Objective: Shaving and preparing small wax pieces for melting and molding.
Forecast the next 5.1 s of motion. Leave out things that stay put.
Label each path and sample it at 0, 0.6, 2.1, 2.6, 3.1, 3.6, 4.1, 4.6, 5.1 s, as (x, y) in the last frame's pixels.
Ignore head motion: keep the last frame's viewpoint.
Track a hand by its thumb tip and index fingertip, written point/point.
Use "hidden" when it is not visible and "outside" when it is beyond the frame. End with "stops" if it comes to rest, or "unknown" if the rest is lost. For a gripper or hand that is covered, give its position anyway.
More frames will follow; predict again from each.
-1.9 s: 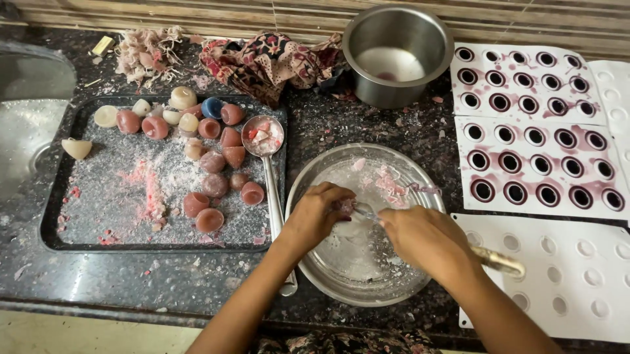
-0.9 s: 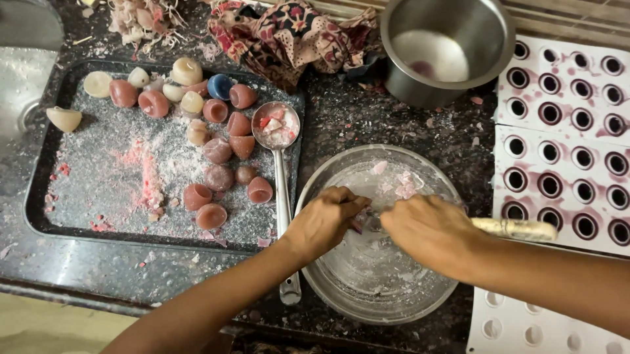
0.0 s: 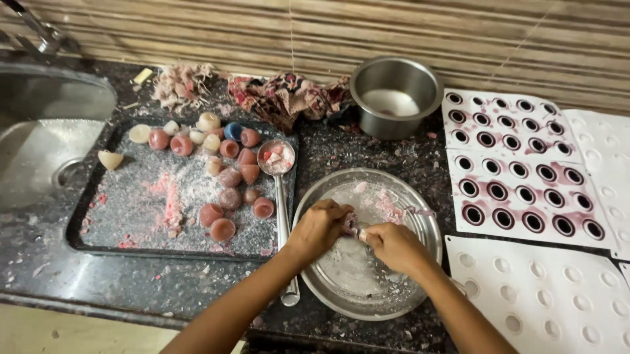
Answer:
cream-handled knife: (408, 260) (424, 271) (367, 192) (357, 188) (391, 214) (399, 253) (426, 236) (395, 176) (370, 181)
small mauve wax piece: (349, 222) (335, 207) hidden hidden hidden (343, 219) (344, 221) (345, 215) (340, 210)
left hand: (342, 224)/(349, 208) (334, 216)/(332, 198) (337, 220)/(340, 213) (333, 220)/(335, 216) (336, 221)/(344, 215) (346, 224)/(342, 216) (346, 223)/(346, 212) (343, 218)/(346, 199) (339, 215)/(339, 204)
right hand: (373, 240)/(368, 246) (382, 247)/(386, 255) (346, 217)/(336, 214) (352, 229)/(337, 214) (359, 225)/(363, 222) (377, 244)/(379, 237) (383, 223)/(386, 237) (370, 205)/(371, 204) (356, 211)/(356, 208)

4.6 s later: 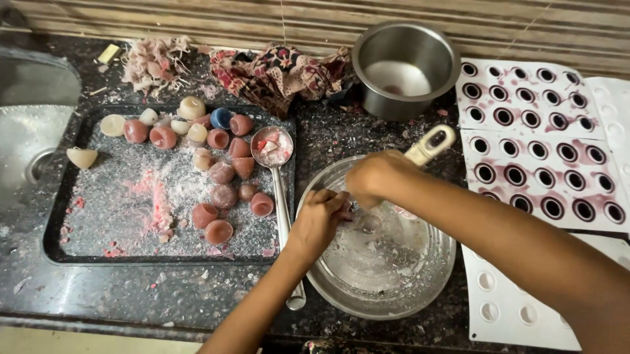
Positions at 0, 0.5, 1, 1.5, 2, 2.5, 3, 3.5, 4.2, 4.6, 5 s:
cream-handled knife: (404, 167) (373, 169) (428, 233) (440, 247) (445, 235) (421, 178) (359, 137) (359, 143) (402, 230) (437, 233) (419, 246)
small mauve wax piece: (346, 210) (341, 206) (335, 202) (337, 214) (341, 203) (345, 203) (344, 195) (340, 196) (339, 193) (337, 201) (340, 210)
left hand: (345, 214)/(347, 194) (340, 210)/(340, 198) (335, 210)/(342, 189) (333, 215)/(328, 194) (348, 216)/(339, 193) (351, 216)/(350, 192) (350, 207)/(345, 184) (348, 202)/(341, 182) (347, 207)/(342, 180) (333, 211)/(333, 189) (343, 221)/(335, 205)
right hand: (374, 201)/(376, 198) (358, 204)/(357, 199) (394, 217)/(393, 217) (408, 234)/(398, 216) (407, 224)/(390, 214) (385, 185)/(385, 190) (350, 177)/(349, 176) (344, 184)/(343, 182) (394, 258)/(393, 258) (412, 231)/(396, 210) (396, 234)/(393, 216)

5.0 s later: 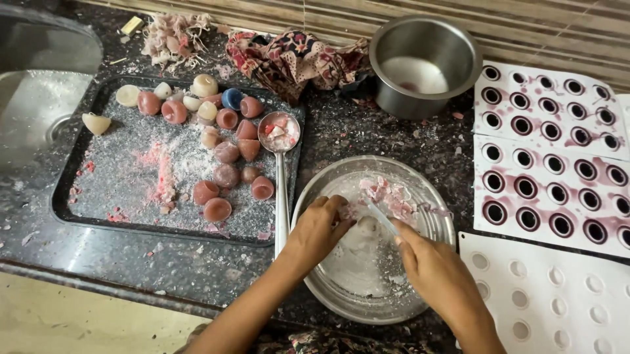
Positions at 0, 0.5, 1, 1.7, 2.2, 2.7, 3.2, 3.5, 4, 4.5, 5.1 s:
cream-handled knife: (421, 257) (443, 251) (443, 199) (440, 182) (440, 219) (445, 253) (436, 196) (415, 153) (414, 155) (396, 173) (416, 205)
small mauve wax piece: (348, 211) (355, 218) (360, 212) (360, 206) (349, 200) (350, 206) (355, 207) (353, 202) (352, 197) hidden hidden
left hand: (349, 222)/(342, 205) (355, 227)/(352, 203) (359, 220)/(355, 198) (343, 220)/(350, 191) (352, 210)/(343, 183) (353, 214)/(346, 197) (357, 213)/(351, 202) (353, 207)/(350, 196) (353, 203)/(348, 192) (353, 205)/(348, 196) (352, 213)/(349, 206)
right hand: (399, 242)/(399, 223) (409, 238)/(388, 218) (396, 204)/(384, 204) (403, 188)/(372, 185) (425, 213)/(378, 200) (405, 239)/(386, 218) (407, 197)/(372, 195) (383, 189)/(367, 191) (381, 184)/(377, 185) (380, 208)/(374, 196) (398, 228)/(404, 218)

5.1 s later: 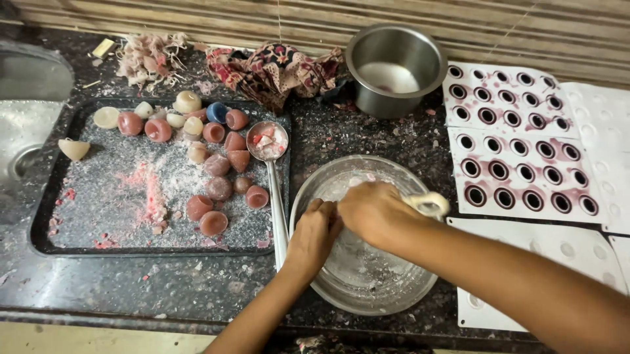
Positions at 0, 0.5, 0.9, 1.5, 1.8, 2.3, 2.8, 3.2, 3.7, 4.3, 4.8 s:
cream-handled knife: (396, 206) (411, 255) (405, 242) (429, 220) (428, 210) (408, 175) (386, 165) (369, 172) (400, 208) (392, 258) (394, 271)
small mauve wax piece: hidden (338, 213) (335, 213) (341, 211) (342, 211) (345, 205) (344, 202) (342, 203) (341, 206) (339, 208) (338, 213)
left hand: (338, 221)/(335, 214) (336, 220)/(333, 211) (334, 214)/(338, 204) (337, 214)/(340, 203) (345, 217)/(342, 205) (343, 211)/(341, 200) (341, 207)/(339, 199) (337, 211)/(336, 208) (341, 212)/(337, 205) (338, 213)/(333, 208) (328, 214)/(330, 206)
right hand: (383, 230)/(387, 221) (389, 237)/(359, 225) (383, 237)/(363, 223) (388, 217)/(366, 211) (390, 213)/(367, 209) (379, 192)/(378, 196) (364, 197)/(362, 190) (372, 199)/(366, 191) (382, 229)/(383, 221) (373, 239)/(361, 231) (371, 244)/(356, 229)

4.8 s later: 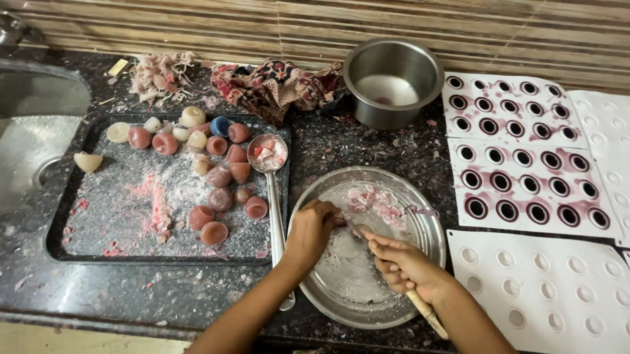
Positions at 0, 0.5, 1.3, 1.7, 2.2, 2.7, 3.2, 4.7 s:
cream-handled knife: (398, 276) (432, 261) (421, 229) (399, 205) (366, 188) (403, 199) (392, 256) (386, 274)
small mauve wax piece: (342, 217) (342, 213) (344, 218) (345, 217) (347, 216) (349, 215) (334, 218) (331, 229)
left hand: (332, 219)/(334, 210) (352, 231)/(337, 199) (349, 229)/(353, 212) (346, 226)/(346, 214) (338, 205)/(345, 196) (347, 219)/(350, 206) (328, 227)/(349, 201) (352, 193)/(368, 169)
right hand: (374, 248)/(361, 233) (398, 250)/(390, 235) (397, 229)/(390, 230) (360, 217)/(363, 213) (367, 213)/(364, 204) (347, 208)/(351, 204) (370, 250)/(363, 239) (359, 249)/(356, 238)

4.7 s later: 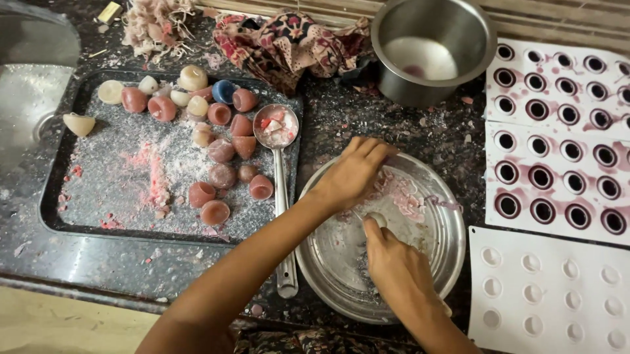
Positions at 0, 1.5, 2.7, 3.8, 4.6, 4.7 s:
cream-handled knife: (404, 269) (392, 255) (406, 261) stops
small mauve wax piece: (346, 213) (350, 207) (348, 211) (361, 206) (355, 205) (353, 206)
left hand: (374, 174)/(397, 148) (358, 200)/(367, 183) (350, 214)/(361, 206) (376, 180)/(408, 160) (357, 206)/(362, 201) (349, 200)/(355, 201)
right hand: (376, 238)/(374, 225) (368, 235)/(362, 239) (384, 240)/(379, 231) stops

